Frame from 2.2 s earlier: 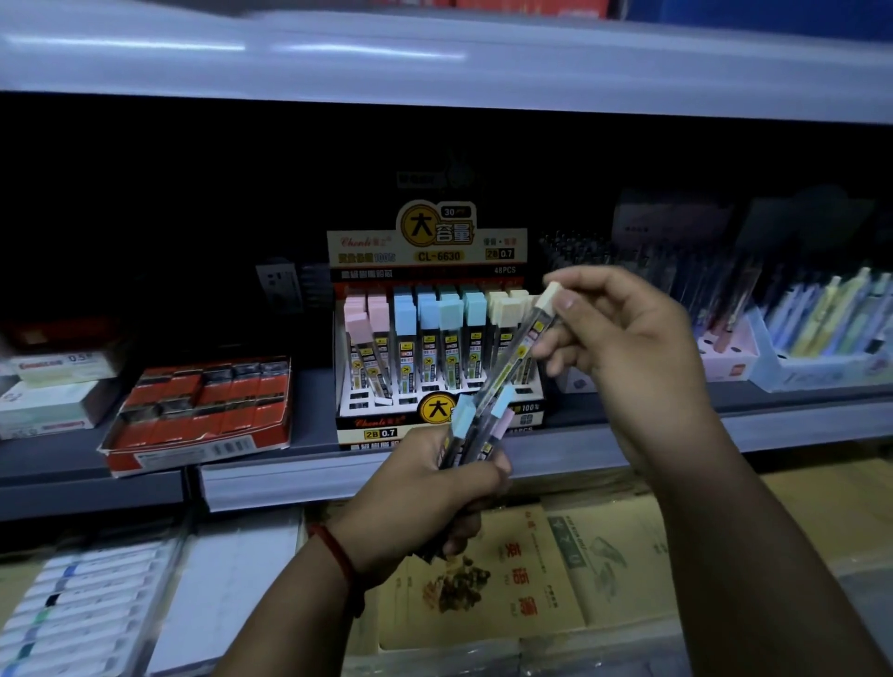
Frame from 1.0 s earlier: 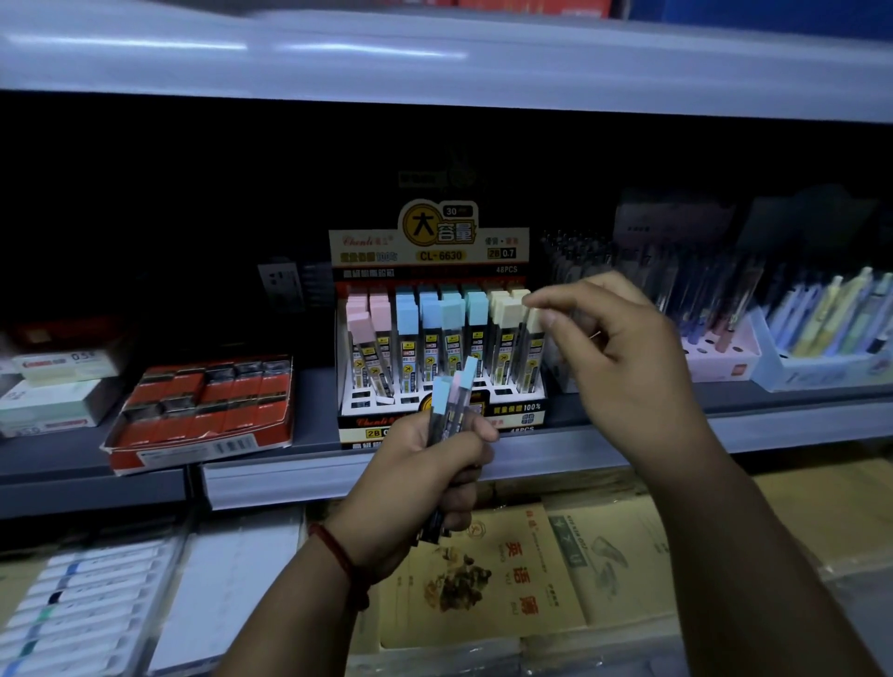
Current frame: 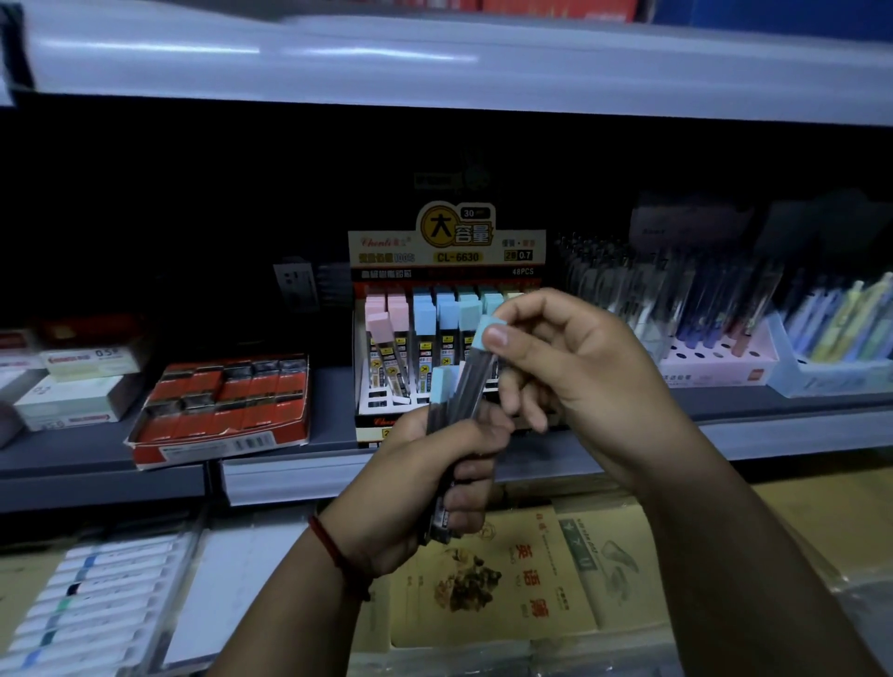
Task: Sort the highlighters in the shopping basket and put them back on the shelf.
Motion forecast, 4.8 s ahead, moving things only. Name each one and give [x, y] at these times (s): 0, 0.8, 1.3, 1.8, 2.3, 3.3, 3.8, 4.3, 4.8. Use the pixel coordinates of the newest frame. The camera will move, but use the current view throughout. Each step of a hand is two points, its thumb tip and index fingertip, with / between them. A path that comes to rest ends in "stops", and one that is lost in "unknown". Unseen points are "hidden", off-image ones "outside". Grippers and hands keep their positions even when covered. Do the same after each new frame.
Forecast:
bunch of pencil lead tubes: [442, 440] [434, 441] [434, 442] [434, 443] [428, 433] [285, 416] [304, 425] [297, 419] [332, 428]
teal-capped pencil lead tube: [467, 398] [523, 312] [525, 329] [488, 341] hidden hidden hidden hidden hidden
pink-capped pencil lead tube: hidden [441, 434] [440, 434] [442, 432] [438, 426] [390, 335] [386, 340] [385, 345] [399, 340]
left hand: [507, 436]/[504, 437] [499, 436]/[463, 447] [501, 434]/[461, 448] [503, 431]/[460, 446] [486, 401]/[480, 409] [336, 386]/[332, 399] [345, 399]/[350, 386] [331, 392]/[349, 376] [380, 399]/[386, 407]
right hand: [492, 335]/[495, 337] [575, 271]/[567, 237] [554, 289]/[528, 261] [526, 302]/[498, 282] [472, 340]/[469, 350] [417, 300]/[404, 268] [407, 309]/[388, 281] [404, 319]/[381, 293] [384, 344]/[368, 315]

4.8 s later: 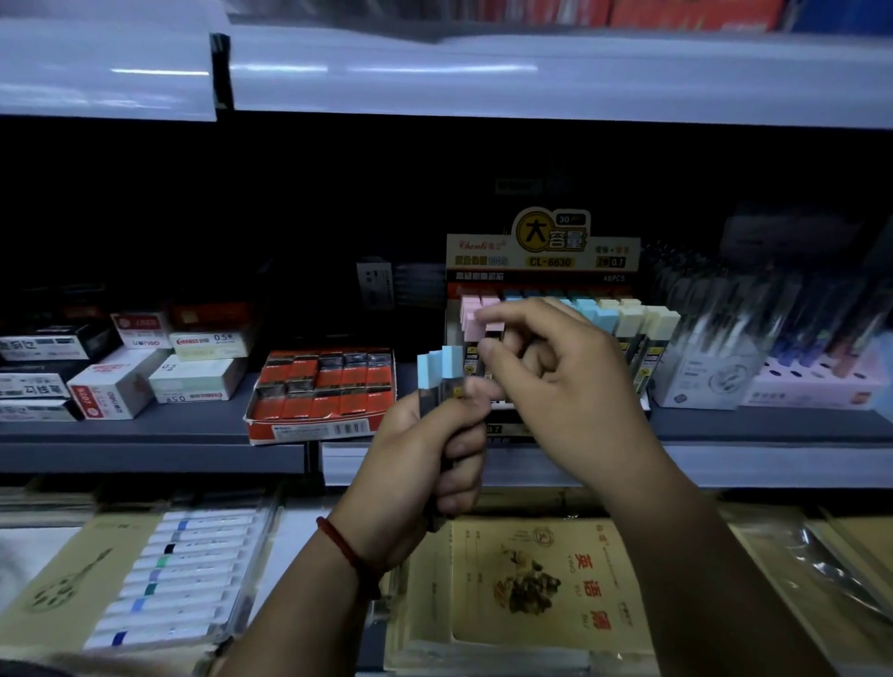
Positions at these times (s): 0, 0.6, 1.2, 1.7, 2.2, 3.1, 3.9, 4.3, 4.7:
bunch of pencil lead tubes: [438, 419] [506, 429] [508, 431] [495, 426] [503, 425] [536, 446] hidden hidden hidden
teal-capped pencil lead tube: [452, 398] [538, 389] [640, 321] [622, 334] [614, 345] [613, 326] hidden hidden hidden
teal-capped pencil lead tube: hidden [493, 414] [494, 417] [485, 411] [492, 411] [527, 441] [614, 329] [586, 352] [583, 355]
blue-capped pencil lead tube: hidden [516, 409] [515, 425] [499, 417] [508, 416] [544, 449] [500, 425] [503, 421] [538, 401]
left hand: [482, 395]/[490, 403] [549, 410]/[555, 413] [533, 411]/[569, 390] [523, 405]/[549, 381] [540, 405]/[560, 396] [528, 393]/[564, 446] [492, 390]/[538, 388] [494, 390]/[510, 397] [539, 381]/[540, 364]
right hand: [488, 342]/[475, 314] [530, 362]/[547, 363] [684, 288]/[687, 253] [649, 301]/[638, 273] [640, 316]/[627, 296] [538, 384]/[526, 357] [656, 290]/[640, 267] [612, 316]/[586, 300] [592, 316]/[580, 294]

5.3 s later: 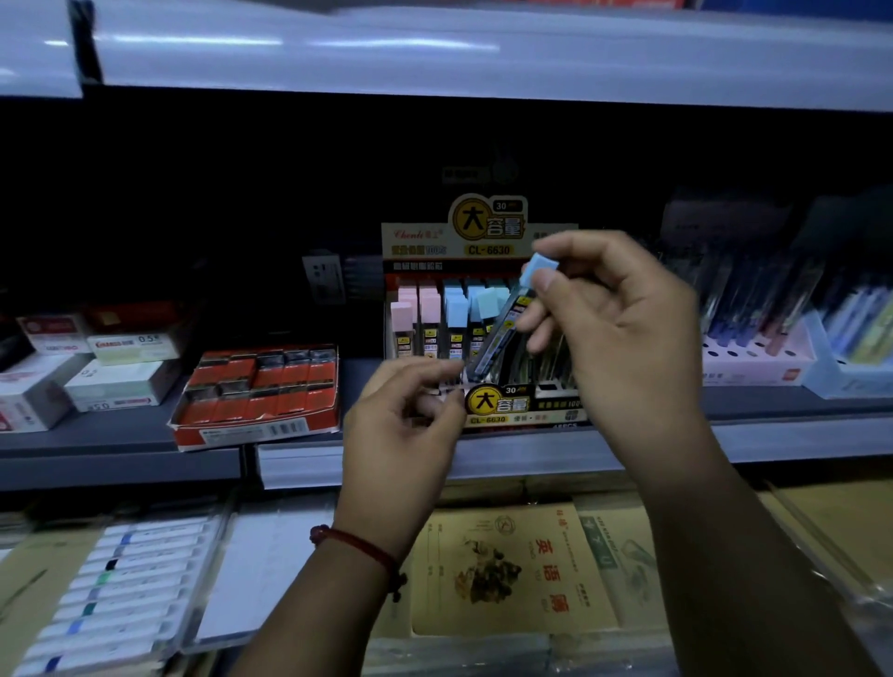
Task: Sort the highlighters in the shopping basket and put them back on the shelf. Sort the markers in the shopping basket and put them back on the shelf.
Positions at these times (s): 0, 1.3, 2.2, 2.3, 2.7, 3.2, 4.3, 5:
blue-capped pencil lead tube: [511, 320] [477, 333] hidden hidden hidden hidden hidden hidden
left hand: [457, 391]/[467, 365] [460, 407]/[478, 383] [244, 492]/[219, 406] [135, 524]/[107, 430] outside unknown
right hand: [545, 274]/[536, 256] [504, 325]/[475, 264] [301, 458]/[285, 369] [189, 490]/[171, 392] outside unknown

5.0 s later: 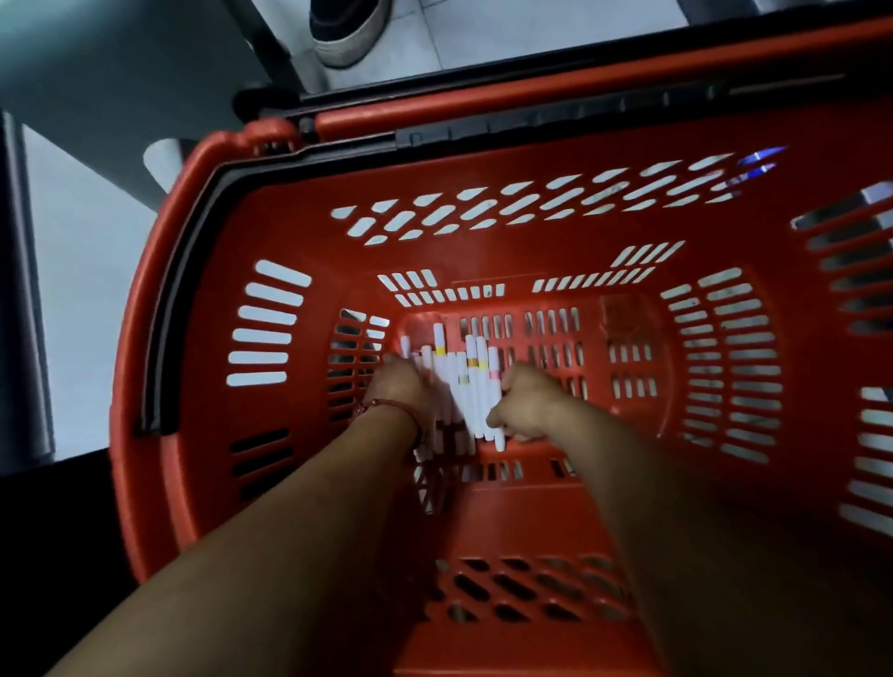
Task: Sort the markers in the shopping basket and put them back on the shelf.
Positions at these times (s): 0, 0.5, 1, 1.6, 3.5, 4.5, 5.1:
bunch of white markers: [458, 391] [450, 373] [455, 370] [463, 345] hidden hidden hidden
left hand: [429, 375]/[398, 364] [496, 407]/[420, 372] [464, 380]/[429, 373] [448, 385]/[433, 321] unknown
right hand: [486, 425]/[498, 399] [484, 366]/[484, 403] [483, 366]/[482, 398] [502, 385]/[491, 393] unknown

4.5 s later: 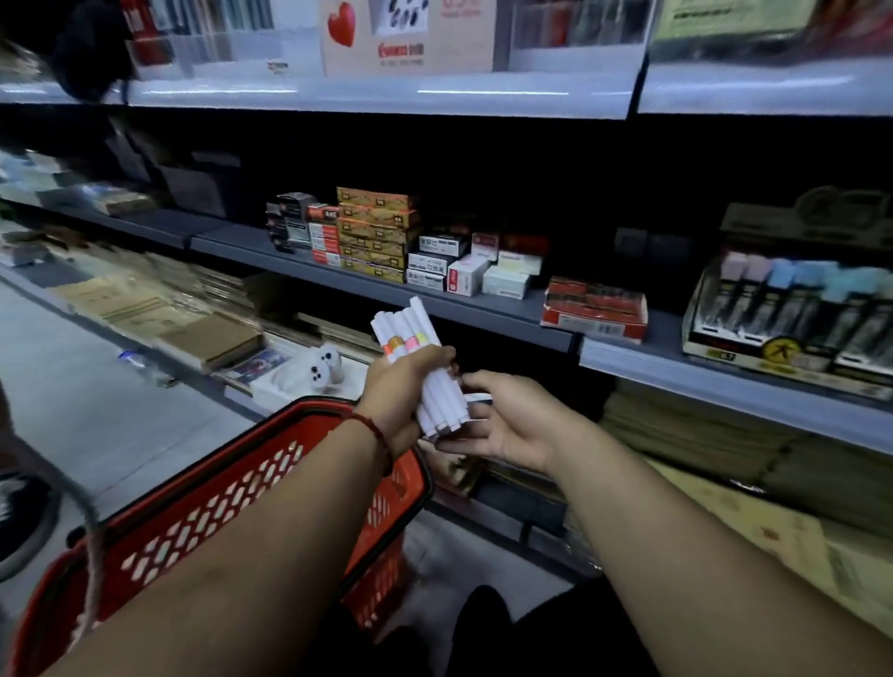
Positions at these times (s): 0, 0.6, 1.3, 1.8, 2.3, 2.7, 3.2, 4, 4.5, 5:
bunch of white markers: [421, 368] [446, 407] [475, 450] [470, 449] [475, 448] [482, 443] [480, 452] stops
white marker: [472, 399] [482, 401] [527, 453] [527, 457] [529, 461] hidden hidden hidden hidden [513, 448]
white marker: hidden hidden hidden hidden hidden [498, 431] [531, 427] [528, 448] [522, 446] [514, 443]
white marker with pale yellow band: hidden hidden hidden hidden hidden hidden [498, 409] [504, 414] [506, 406] [522, 414]
left hand: [453, 359]/[448, 362] [473, 391]/[471, 396] [494, 447]/[495, 450] [493, 440]/[496, 442] [497, 436]/[496, 436] [506, 430]/[519, 440] [500, 452]/[506, 453] [508, 450]/[513, 454] [509, 443]/[515, 449] [505, 449]/[510, 451]
right hand: [458, 385]/[438, 395] [485, 422]/[489, 419] [546, 463]/[538, 464] [548, 498]/[541, 467] [535, 513]/[529, 463] [505, 432]/[503, 439] [533, 445]/[527, 448] [522, 475]/[529, 449] [507, 446]/[508, 444] [556, 459]/[544, 452]

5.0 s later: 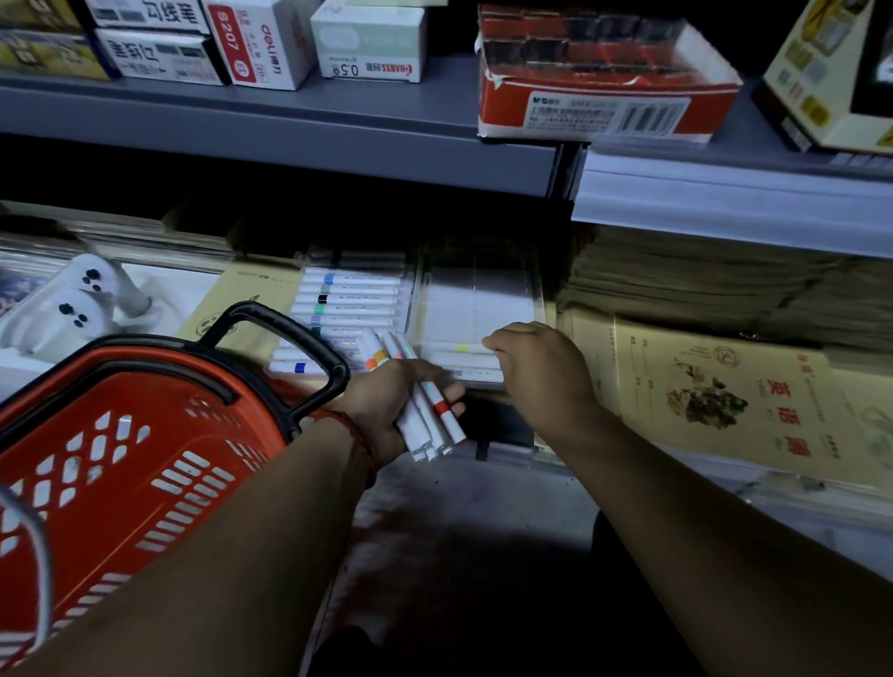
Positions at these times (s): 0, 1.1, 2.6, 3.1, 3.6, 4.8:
bunch of white markers: [412, 395] [402, 405] [401, 414] [396, 411] [391, 427] [397, 392]
white marker with pale yellow band: [472, 348] [463, 376] stops
white marker with pink band: hidden hidden [424, 417] [464, 342] [470, 353] hidden
white marker with yellow band: hidden hidden hidden hidden [408, 431] [434, 345]
left hand: [442, 377]/[450, 379] [438, 379]/[444, 391] [434, 391]/[450, 396] [428, 388]/[443, 391] [430, 409]/[438, 413] [423, 363]/[440, 372]
right hand: [515, 365]/[495, 357] [428, 410]/[433, 405] [443, 383]/[452, 404] [478, 358]/[474, 350] [512, 373]/[487, 361] [461, 367]/[460, 358]

